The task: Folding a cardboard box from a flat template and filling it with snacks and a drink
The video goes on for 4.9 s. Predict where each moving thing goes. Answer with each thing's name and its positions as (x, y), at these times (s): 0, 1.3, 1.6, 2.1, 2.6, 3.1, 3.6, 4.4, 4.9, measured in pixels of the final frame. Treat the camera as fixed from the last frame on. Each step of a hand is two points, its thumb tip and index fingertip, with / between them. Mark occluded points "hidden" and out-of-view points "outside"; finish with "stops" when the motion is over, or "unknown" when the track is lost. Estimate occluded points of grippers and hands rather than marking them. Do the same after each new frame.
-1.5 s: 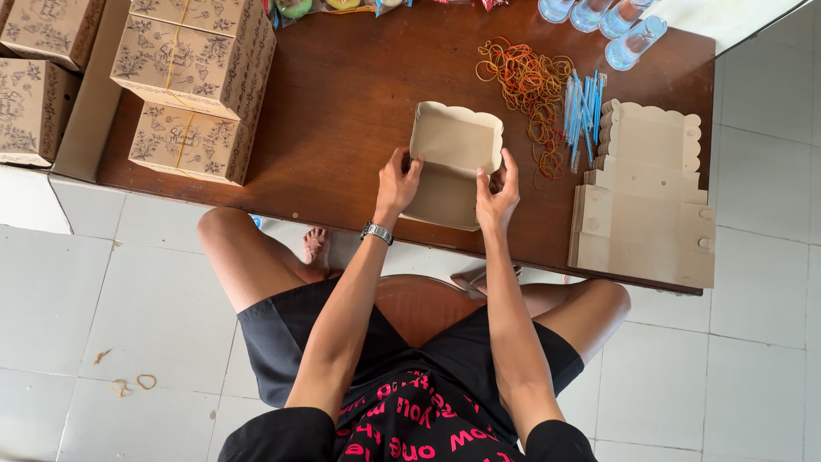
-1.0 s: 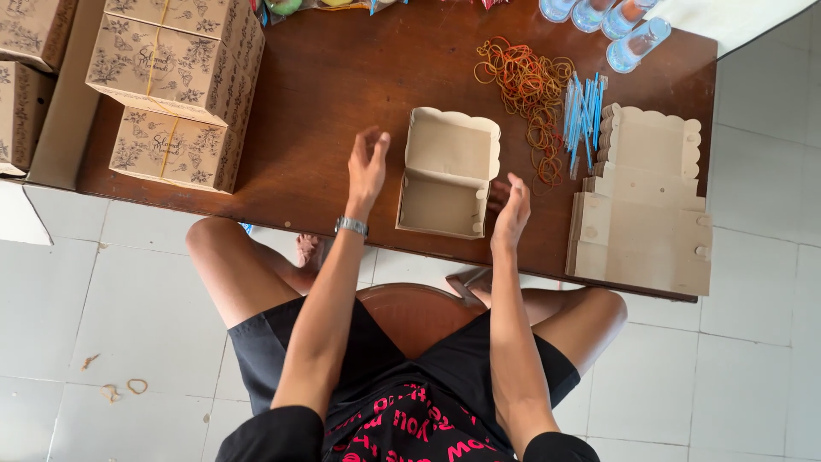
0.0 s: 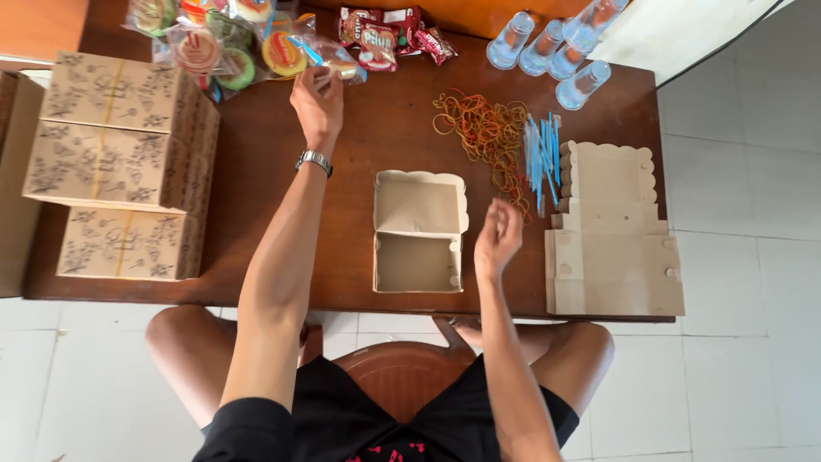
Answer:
vanilla bun in clear and blue wrapper: (333, 60) (418, 380) (401, 342) (389, 334) (381, 381) (401, 436) stops
red Pilus snack packet: (376, 47) (376, 47) (376, 47) (376, 47) (376, 47) (376, 47) (376, 47) (407, 149) (428, 251)
left hand: (337, 71)/(331, 73) (380, 287)/(384, 256) (357, 286)/(354, 254) (377, 283)/(371, 251) (375, 281)/(368, 250) (354, 264)/(354, 240) (355, 136)/(359, 128) (395, 127)/(388, 122) (420, 217)/(413, 232)
right hand: (494, 209)/(495, 202) (442, 270)/(465, 248) (419, 260)/(439, 250) (403, 253)/(421, 257) (405, 265)/(421, 257) (410, 259)/(431, 252) (430, 136)/(431, 136) (417, 121)/(414, 128) (455, 200)/(444, 229)

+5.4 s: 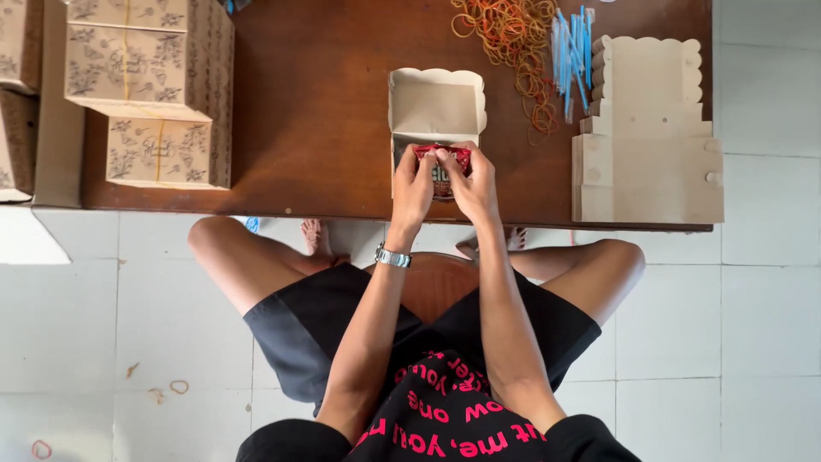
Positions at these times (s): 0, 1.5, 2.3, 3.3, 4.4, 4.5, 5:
red Pilus snack packet: (441, 171) (419, 161) (415, 159) (423, 158) (431, 167) stops
left hand: (429, 151)/(432, 159) (397, 155)/(386, 130) (409, 164)/(411, 135) (413, 161)/(410, 144) (550, 24)/outside (542, 25)/outside (552, 13)/outside
right hand: (438, 151)/(444, 160) (436, 134)/(444, 147) (420, 169)/(423, 144) (422, 172)/(422, 149) (574, 19)/(581, 18) (561, 20)/(577, 6) (521, 18)/outside

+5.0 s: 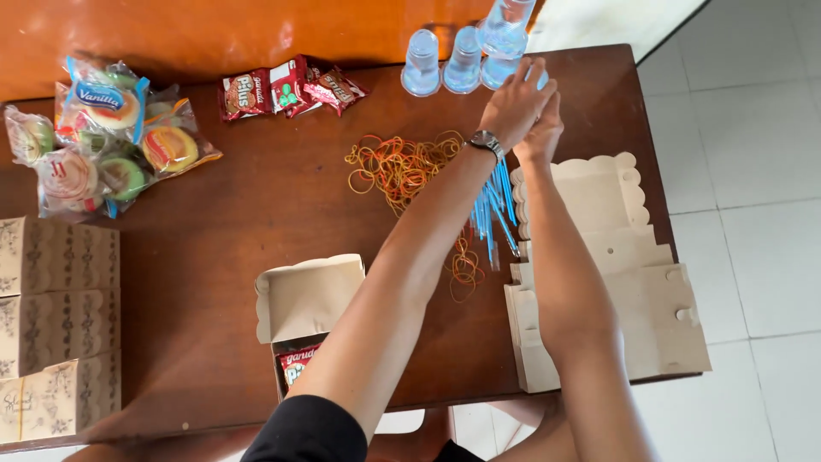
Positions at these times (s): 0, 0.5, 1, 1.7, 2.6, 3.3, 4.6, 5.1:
clear plastic cup of water: (541, 81) (546, 136) (479, 219) (451, 244) (453, 243) (461, 244) stops
blue drinking straw: hidden hidden hidden hidden hidden hidden (585, 156) (449, 227)
left hand: (538, 101)/(548, 86) (554, 123)/(565, 78) (439, 244)/(444, 229) (431, 259)/(443, 238) (432, 257)/(441, 237) (427, 252)/(428, 223) (415, 240)/(415, 224) (403, 235)/(401, 214)
right hand: (510, 104)/(542, 81) (529, 132)/(563, 108) (464, 212)/(487, 208) (449, 237)/(475, 208) (452, 260)/(460, 235) (434, 253)/(432, 235) (569, 179)/(573, 176) (476, 230)/(473, 226)

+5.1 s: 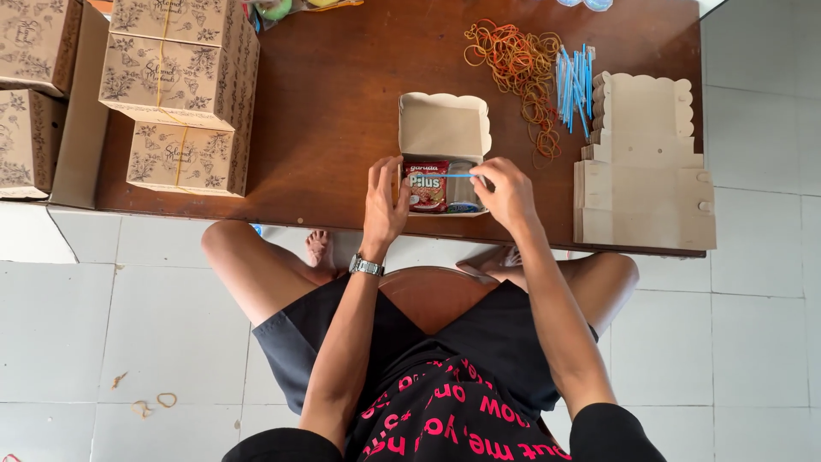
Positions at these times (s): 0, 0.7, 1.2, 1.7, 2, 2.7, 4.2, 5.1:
brown cardboard snack box: (444, 154) (444, 154) (444, 154) (444, 154) (444, 154) (447, 169) (443, 183) (443, 182)
left hand: (405, 180)/(403, 158) (410, 184)/(410, 169) (407, 184)/(411, 178) (403, 171)/(389, 144) (394, 146)/(388, 130) (399, 164)/(403, 143) (411, 185)/(395, 172) (409, 191)/(395, 182)
right hand: (476, 178)/(473, 174) (477, 184)/(472, 173) (470, 180)/(469, 176) (481, 169)/(482, 161) (503, 140)/(497, 135) (488, 159)/(488, 151) (488, 191)/(487, 190) (485, 191)/(490, 193)

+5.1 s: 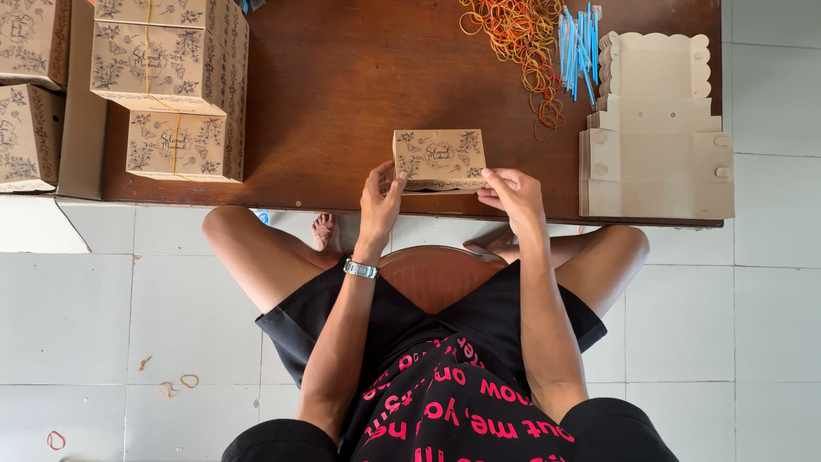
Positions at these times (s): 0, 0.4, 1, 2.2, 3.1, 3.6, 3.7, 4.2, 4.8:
left hand: (404, 172)/(391, 163) (403, 177)/(391, 167) (403, 175)/(392, 170) (403, 177)/(399, 184) stops

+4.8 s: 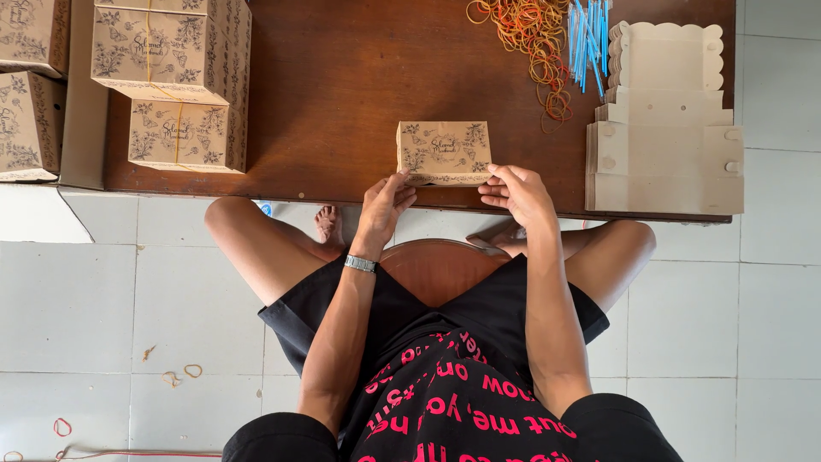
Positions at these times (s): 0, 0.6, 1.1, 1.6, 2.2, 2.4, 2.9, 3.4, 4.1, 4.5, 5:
left hand: (408, 167)/(407, 182) (409, 167)/(405, 185) (407, 173)/(403, 187) (407, 176)/(401, 187) (409, 150)/(390, 122) (415, 155)/(395, 124) (415, 157)/(396, 125) (425, 156)/(405, 125) (449, 158)/(442, 125) (446, 158)/(439, 125) (444, 160)/(428, 125)
right hand: (490, 166)/(489, 171) (488, 165)/(487, 167) (487, 169)/(487, 165) (485, 174)/(484, 167) (489, 144)/(499, 122) (474, 145)/(485, 120) (469, 151)/(484, 122) (466, 153)/(477, 130) (454, 157)/(458, 128) (453, 160)/(460, 129) (453, 162)/(470, 128)

